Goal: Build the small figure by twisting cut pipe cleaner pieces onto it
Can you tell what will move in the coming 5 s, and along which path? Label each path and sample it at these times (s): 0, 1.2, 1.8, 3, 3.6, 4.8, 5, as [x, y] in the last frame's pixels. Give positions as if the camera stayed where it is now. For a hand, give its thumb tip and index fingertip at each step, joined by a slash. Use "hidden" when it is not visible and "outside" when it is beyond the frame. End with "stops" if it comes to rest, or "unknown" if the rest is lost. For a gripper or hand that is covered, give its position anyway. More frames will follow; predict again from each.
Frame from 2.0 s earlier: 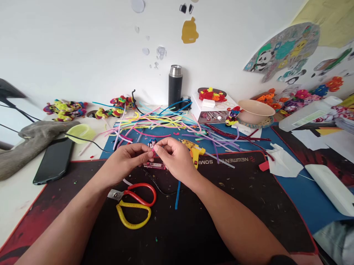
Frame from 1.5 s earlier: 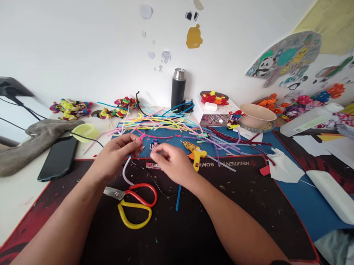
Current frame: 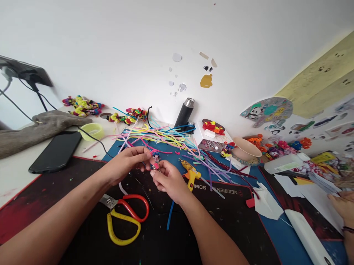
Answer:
short pink pipe cleaner piece: [154, 152] [156, 156] [157, 161] [156, 166] [157, 167] [166, 162] [170, 158]
left hand: [156, 155]/[152, 162] [158, 158]/[151, 164] [158, 164]/[150, 169] [157, 170]/[147, 173] [157, 169]/[147, 173] [158, 163]/[148, 167] [160, 168]/[150, 171]
right hand: [148, 172]/[155, 171] [157, 162]/[157, 172] [152, 167]/[160, 180] [150, 173]/[158, 183] [150, 173]/[158, 183] [157, 162]/[161, 169] [163, 157]/[163, 165]

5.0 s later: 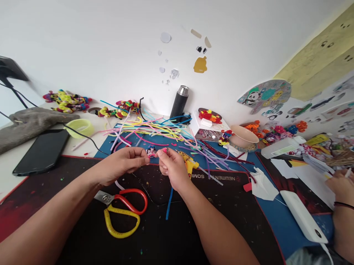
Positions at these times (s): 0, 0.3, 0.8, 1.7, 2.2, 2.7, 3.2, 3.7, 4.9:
red lighter: hidden hidden [150, 164] [153, 181] stops
short pink pipe cleaner piece: [165, 150] [164, 151] [145, 142] [154, 154] [153, 155] [152, 157] [150, 156] [153, 153] [150, 157]
left hand: [154, 161]/[144, 164] [155, 160]/[145, 164] [150, 146]/[137, 153] [158, 161]/[152, 166] [157, 155]/[152, 156] [158, 159]/[150, 161] [155, 153]/[146, 154] [155, 154]/[148, 155] [154, 158]/[147, 160]
right hand: [157, 149]/[159, 158] [155, 150]/[159, 158] [140, 165]/[141, 163] [151, 156]/[151, 157] [150, 158]/[150, 160] [149, 161]/[148, 163] [150, 157]/[150, 158] [152, 154]/[153, 158] [150, 160]/[150, 162]

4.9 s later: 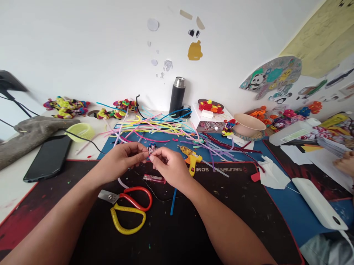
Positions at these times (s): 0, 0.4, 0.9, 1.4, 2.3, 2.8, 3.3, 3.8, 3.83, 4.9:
left hand: [154, 155]/[148, 158] [153, 152]/[147, 154] [152, 150]/[147, 156] [153, 156]/[149, 156] [151, 153]/[148, 157] [150, 155]/[146, 163] [149, 153]/[147, 158] [155, 149]/[146, 153] [157, 149]/[148, 153] [171, 137]/[170, 138]
right hand: [150, 157]/[151, 160] [150, 154]/[151, 155] [152, 153]/[152, 157] [152, 154]/[152, 157] [151, 155]/[152, 159] [148, 158]/[150, 163] [149, 156]/[151, 161] [142, 164]/[145, 167] [140, 167]/[143, 169] [132, 173]/[138, 175]

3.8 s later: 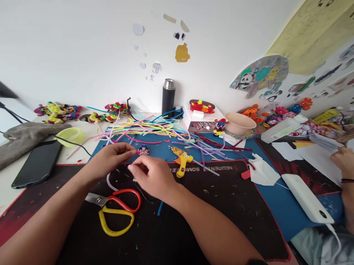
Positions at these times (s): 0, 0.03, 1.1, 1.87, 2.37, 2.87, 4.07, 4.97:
short pink pipe cleaner piece: [167, 141] [167, 141] [167, 141] [156, 134] [149, 143] hidden [143, 147] [143, 145]
left hand: [142, 151]/[135, 155] [145, 151]/[137, 156] [163, 139]/[163, 139] [156, 136]/[153, 137] [146, 147]/[146, 149] [151, 151]/[148, 150] [146, 145]/[142, 149] [144, 143]/[142, 148]
right hand: [130, 166]/[133, 169] [128, 169]/[132, 171] [120, 175]/[126, 177] [142, 147]/[143, 155] [149, 142]/[151, 145] [152, 139]/[154, 146] [146, 146]/[148, 150] [149, 146]/[150, 151]

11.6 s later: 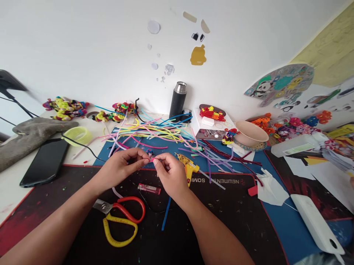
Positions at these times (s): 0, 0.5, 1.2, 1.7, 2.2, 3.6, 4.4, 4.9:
short pink pipe cleaner piece: [154, 160] [155, 160] [166, 152] [174, 146] [164, 149] [158, 158] stops
short pink pipe cleaner piece: [150, 159] [151, 160] [146, 150] [148, 152] [151, 156] [151, 156] [150, 157] [152, 159]
left hand: [151, 159]/[148, 162] [151, 159]/[148, 162] [145, 151]/[141, 154] [146, 152]/[142, 155] [152, 156]/[147, 159] [151, 157]/[149, 160] [150, 156]/[148, 160] [152, 161]/[150, 166]
right hand: [154, 159]/[153, 162] [155, 158]/[154, 161] [163, 149]/[165, 155] [174, 143]/[173, 148] [166, 148]/[165, 152] [157, 157]/[157, 160] stops

